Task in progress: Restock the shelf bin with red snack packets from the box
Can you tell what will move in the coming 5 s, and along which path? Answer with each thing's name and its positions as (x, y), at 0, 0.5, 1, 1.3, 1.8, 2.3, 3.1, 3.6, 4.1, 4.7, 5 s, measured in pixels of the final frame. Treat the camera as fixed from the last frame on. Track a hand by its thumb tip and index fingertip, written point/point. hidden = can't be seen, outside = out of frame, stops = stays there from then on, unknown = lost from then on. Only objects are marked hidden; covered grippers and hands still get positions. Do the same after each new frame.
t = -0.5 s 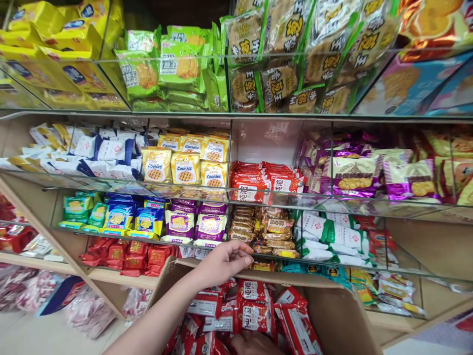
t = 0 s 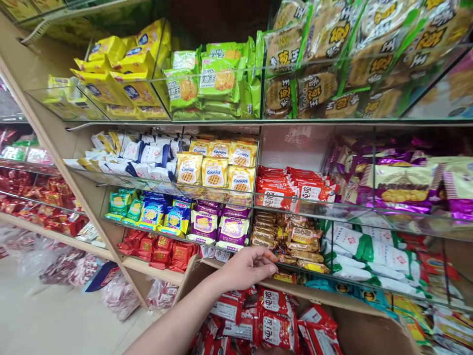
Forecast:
red snack packet: hidden (300, 292) (317, 270) (303, 261) (293, 272) (294, 267) (278, 263) (284, 270) (300, 228) (313, 190) (309, 190)
red snack packet: hidden (269, 296) (265, 260) (282, 295) (265, 295) (270, 288) (258, 279) (261, 275) (271, 281) stops
left hand: (282, 270)/(278, 266) (265, 289)/(283, 256) (270, 251)/(269, 249) (285, 270)/(285, 279) (273, 262)/(263, 277) (274, 257)/(268, 270) (278, 260)/(283, 261) (280, 271)/(286, 265) (277, 265)/(275, 263) stops

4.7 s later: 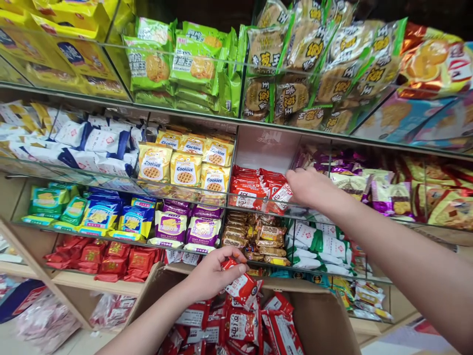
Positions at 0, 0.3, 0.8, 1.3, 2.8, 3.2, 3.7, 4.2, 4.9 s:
red snack packet: (282, 193) (278, 192) (280, 194) (284, 203) hidden hidden hidden hidden hidden
red snack packet: (240, 284) (240, 283) (242, 280) (238, 265) (282, 193) (283, 195) (290, 199) stops
red snack packet: hidden hidden hidden hidden hidden hidden hidden (245, 352) (265, 278)
left hand: (248, 266)/(245, 266) (247, 266)/(244, 264) (245, 272)/(244, 256) (237, 253)/(238, 233) (244, 262)/(243, 258) (245, 262)/(245, 258) (246, 265)/(247, 259) (243, 272)/(252, 263) (257, 279)/(260, 272)
right hand: (289, 197)/(287, 185) (287, 201)/(285, 187) (291, 204)/(289, 196) (252, 262)/(254, 248) (297, 197)/(293, 199) (298, 195)/(295, 199) outside (245, 331)/(248, 341) (283, 257)/(277, 260)

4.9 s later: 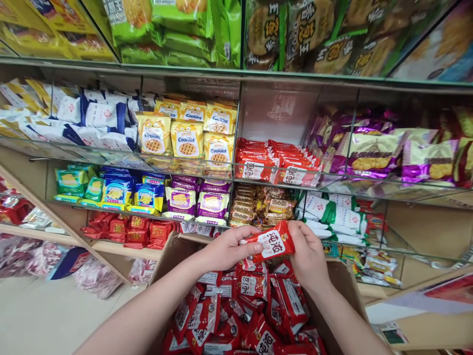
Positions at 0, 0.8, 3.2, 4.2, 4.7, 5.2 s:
red snack packet: (271, 243) (302, 161) (301, 169) (301, 169) hidden hidden
red snack packet: hidden hidden hidden (264, 245) (253, 235) (256, 241)
left hand: (262, 244)/(266, 239) (256, 240)/(258, 221) (262, 241)/(258, 240) (253, 213)/(264, 220) (254, 237)/(247, 201) (254, 226)/(253, 206)
right hand: (289, 225)/(283, 228) (306, 156)/(289, 149) (250, 320)/(244, 300) (275, 242)/(271, 235) (267, 253)/(276, 228) (265, 256)/(264, 237)

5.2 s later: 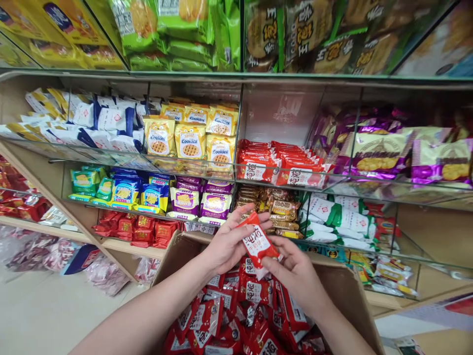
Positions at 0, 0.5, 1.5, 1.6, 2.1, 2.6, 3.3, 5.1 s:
red snack packet: (256, 241) (280, 115) (256, 134) stops
left hand: (255, 226)/(255, 207) (255, 236)/(257, 233) (250, 238)/(251, 241) (250, 238)/(251, 242) (250, 238)/(251, 242) (250, 238)/(249, 243) (250, 239)/(251, 242) (251, 240)/(254, 243)
right hand: (265, 256)/(265, 238) (290, 126)/(289, 109) (262, 132)/(263, 128) (263, 130)/(262, 128) (263, 129)/(260, 130) (258, 132)/(255, 130) (258, 132)/(254, 129) (252, 292)/(244, 282)

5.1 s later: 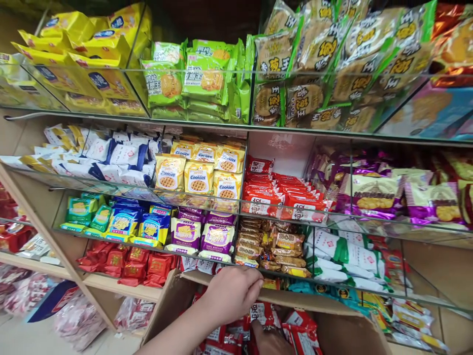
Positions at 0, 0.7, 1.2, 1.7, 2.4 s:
red snack packet: hidden (275, 280) (279, 278) (269, 215) (262, 169)
left hand: (261, 282)/(263, 285) (270, 288)/(267, 276) (266, 292)/(263, 280) (266, 290)/(266, 285) (262, 288)/(266, 286)
right hand: (261, 349)/(250, 334) (293, 278)/(291, 287) (278, 293)/(280, 276) unknown

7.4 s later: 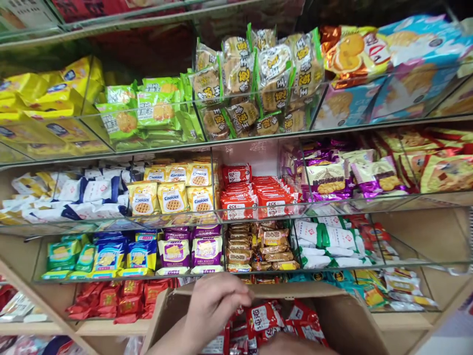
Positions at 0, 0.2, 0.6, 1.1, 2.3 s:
red snack packet: hidden (270, 281) (263, 261) (273, 256) (237, 178)
red snack packet: hidden (255, 299) (248, 257) (244, 259) (244, 265)
left hand: (239, 292)/(243, 292) (251, 275)/(262, 252) (260, 282)/(257, 245) (250, 265)/(251, 250) (254, 277)/(254, 257)
right hand: outside/(261, 350) (268, 291)/(261, 271) (269, 250)/(268, 251) (264, 271)/(268, 255) (242, 182)/(240, 165)

